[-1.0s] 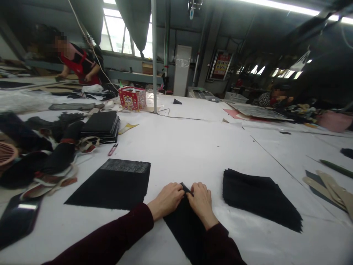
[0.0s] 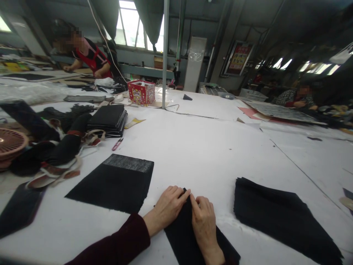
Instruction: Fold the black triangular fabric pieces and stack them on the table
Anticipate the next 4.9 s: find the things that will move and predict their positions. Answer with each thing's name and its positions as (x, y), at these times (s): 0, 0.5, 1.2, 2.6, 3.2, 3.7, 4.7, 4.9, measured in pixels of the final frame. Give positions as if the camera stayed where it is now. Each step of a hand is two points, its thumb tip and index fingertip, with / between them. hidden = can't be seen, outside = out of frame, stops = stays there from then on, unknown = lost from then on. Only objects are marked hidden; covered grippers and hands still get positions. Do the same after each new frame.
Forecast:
black fabric piece: (186, 236) (185, 234) (185, 234) (186, 240) (190, 243) (192, 246) (197, 247) (196, 244)
left hand: (184, 201)/(191, 192) (183, 200)/(190, 192) (182, 202)/(185, 202) (182, 202)/(189, 194) (183, 201)/(193, 193) (187, 206)/(198, 197) (194, 215)/(207, 211) (195, 214)/(208, 213)
right hand: (195, 204)/(190, 194) (193, 205)/(188, 194) (193, 205)/(188, 196) (193, 205)/(188, 196) (200, 205)/(194, 199) (203, 213)/(198, 206) (218, 232)/(210, 225) (219, 233)/(211, 227)

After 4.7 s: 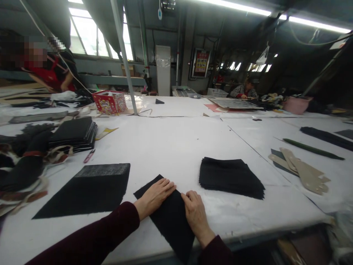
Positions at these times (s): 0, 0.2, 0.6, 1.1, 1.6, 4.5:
black fabric piece: (172, 215) (172, 215) (174, 218) (177, 219) (178, 224) (231, 191)
left hand: (168, 194)/(177, 188) (168, 192)/(178, 189) (171, 198)/(182, 192) (174, 200)/(185, 195) (178, 205)/(189, 199) (201, 189)/(202, 190)
right hand: (186, 199)/(180, 197) (187, 200)/(181, 198) (190, 203)/(184, 200) (192, 206)/(186, 202) (195, 209)/(190, 206) (235, 196)/(235, 194)

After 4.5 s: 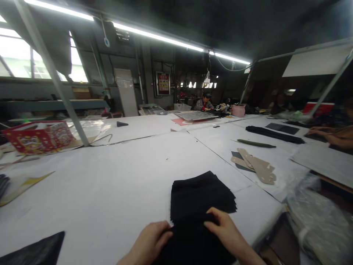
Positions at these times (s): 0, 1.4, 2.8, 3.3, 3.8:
black fabric piece: (190, 241) (127, 247) stops
black fabric piece: (33, 254) outside hidden outside outside
left hand: (170, 232)/(172, 233) outside unknown
right hand: (207, 224)/(207, 223) (144, 226)/(147, 215) outside (130, 243)/(133, 242) (129, 246)/(129, 241)

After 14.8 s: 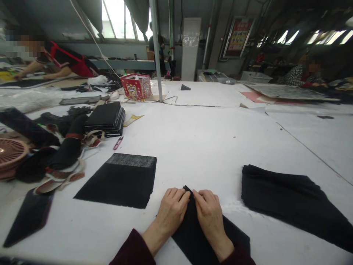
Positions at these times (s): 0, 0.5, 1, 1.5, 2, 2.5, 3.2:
black fabric piece: (194, 236) (194, 231) (193, 230) (194, 233) (196, 235) (200, 236) (207, 241)
left hand: (188, 200)/(192, 193) (187, 198)/(192, 188) (187, 198)/(191, 189) (185, 197)/(189, 185) (183, 195)/(194, 186) (187, 200)/(199, 191) (196, 208)/(211, 203)
right hand: (198, 197)/(192, 191) (197, 200)/(191, 190) (195, 200)/(190, 191) (196, 200)/(190, 192) (201, 196)/(194, 191) (209, 205)/(202, 200) (228, 222)/(218, 215)

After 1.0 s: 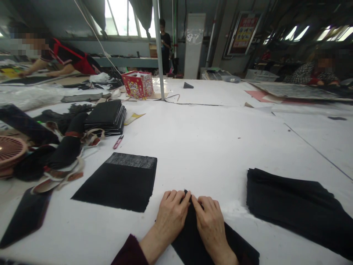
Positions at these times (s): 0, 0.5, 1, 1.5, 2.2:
black fabric piece: (194, 239) (195, 242) (197, 244) (201, 245) (209, 251)
left hand: (188, 203)/(192, 193) (186, 202)/(191, 189) (184, 200)/(195, 190) (188, 205)/(201, 196) (197, 214)/(214, 210)
right hand: (197, 206)/(191, 196) (198, 206)/(191, 197) (203, 201)/(196, 195) (211, 212)/(204, 206) (232, 232)/(221, 223)

